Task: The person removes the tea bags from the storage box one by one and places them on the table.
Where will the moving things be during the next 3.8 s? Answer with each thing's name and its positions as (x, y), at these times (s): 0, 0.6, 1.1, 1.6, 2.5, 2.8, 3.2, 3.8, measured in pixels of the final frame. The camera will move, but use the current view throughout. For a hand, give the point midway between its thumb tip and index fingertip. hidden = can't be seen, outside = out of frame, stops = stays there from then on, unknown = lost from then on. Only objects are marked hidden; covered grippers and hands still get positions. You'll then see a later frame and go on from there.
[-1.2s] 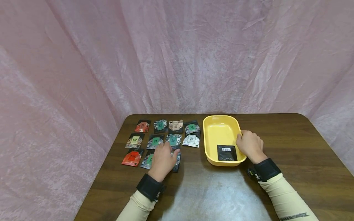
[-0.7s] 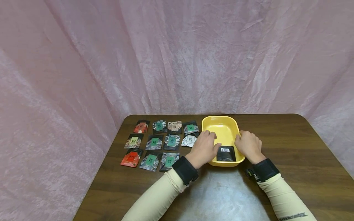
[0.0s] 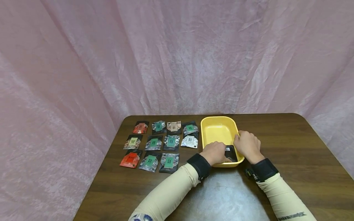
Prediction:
beige patterned tea bag with black back: (230, 153) (230, 151) (229, 148) (229, 148) (209, 142) (193, 154) (189, 161) (190, 159)
left hand: (225, 158) (223, 158) (220, 155) (223, 152) (207, 141) (189, 152) (186, 158) (185, 150)

